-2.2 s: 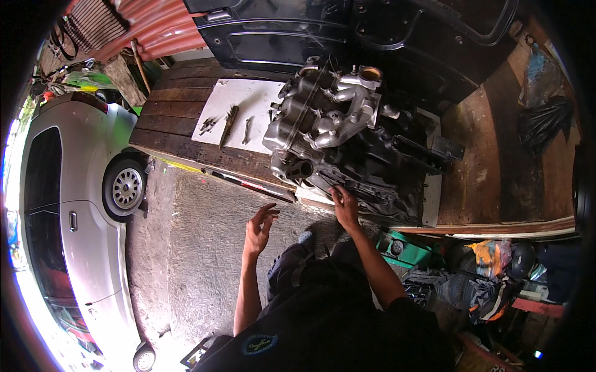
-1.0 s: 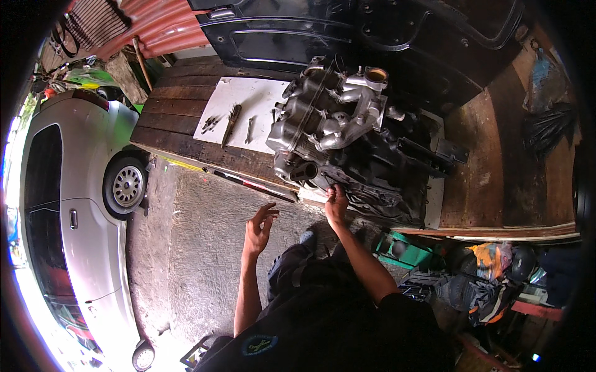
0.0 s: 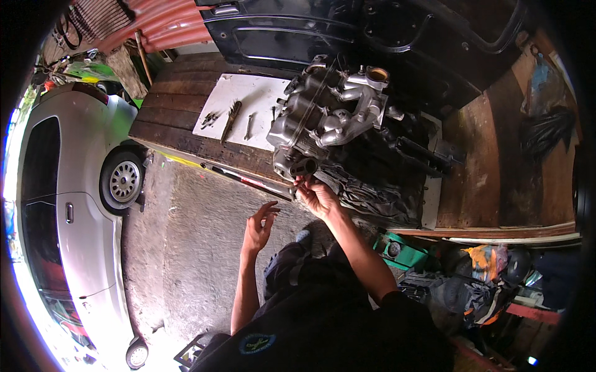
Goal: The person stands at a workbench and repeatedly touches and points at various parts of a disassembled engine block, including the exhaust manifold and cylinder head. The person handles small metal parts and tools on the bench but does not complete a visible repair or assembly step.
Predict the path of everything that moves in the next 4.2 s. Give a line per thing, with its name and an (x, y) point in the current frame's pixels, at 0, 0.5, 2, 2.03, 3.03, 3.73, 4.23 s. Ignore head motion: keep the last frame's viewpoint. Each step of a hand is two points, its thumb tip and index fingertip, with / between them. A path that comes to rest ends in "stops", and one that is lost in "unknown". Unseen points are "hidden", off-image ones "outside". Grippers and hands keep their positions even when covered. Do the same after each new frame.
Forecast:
long silver wrench: (302, 183) (333, 191) (330, 194) (331, 198) (331, 188) (330, 191) (327, 186)
left hand: (273, 214)/(275, 202) (275, 215)/(278, 204) (269, 219)/(272, 207) (269, 221)/(273, 209) (278, 218)/(281, 207) (280, 230)/(282, 217) (281, 231)/(280, 219)
right hand: (306, 182)/(306, 178) (333, 198)/(329, 196) (331, 193)/(329, 194) (333, 193)/(328, 195) (330, 190)/(330, 186) stops

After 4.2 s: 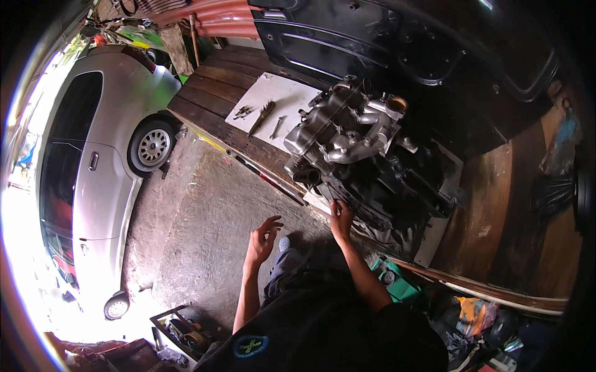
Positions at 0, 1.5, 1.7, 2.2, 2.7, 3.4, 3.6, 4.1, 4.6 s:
left hand: (276, 228)/(279, 217) (268, 206)/(272, 193) (265, 208)/(270, 194) (268, 206)/(272, 192) (291, 189)/(292, 159) stops

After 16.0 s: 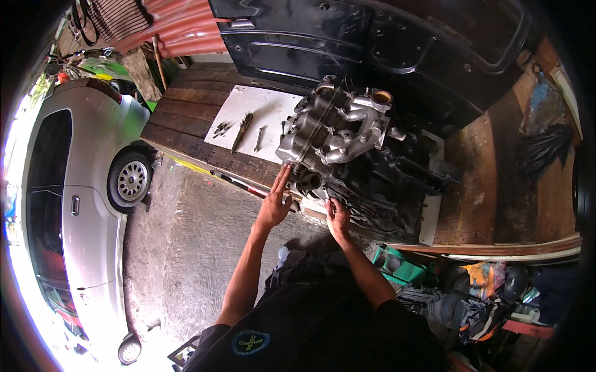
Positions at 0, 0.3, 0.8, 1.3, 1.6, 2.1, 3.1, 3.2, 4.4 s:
long silver wrench: (329, 200) (332, 202) (334, 200) (339, 198) (339, 195) (337, 207) stops
right hand: (327, 201)/(329, 201) (329, 201)/(331, 200) (333, 205)/(336, 203) (343, 201)/(351, 203) (349, 207)/(347, 206) (340, 217)/(341, 209) stops

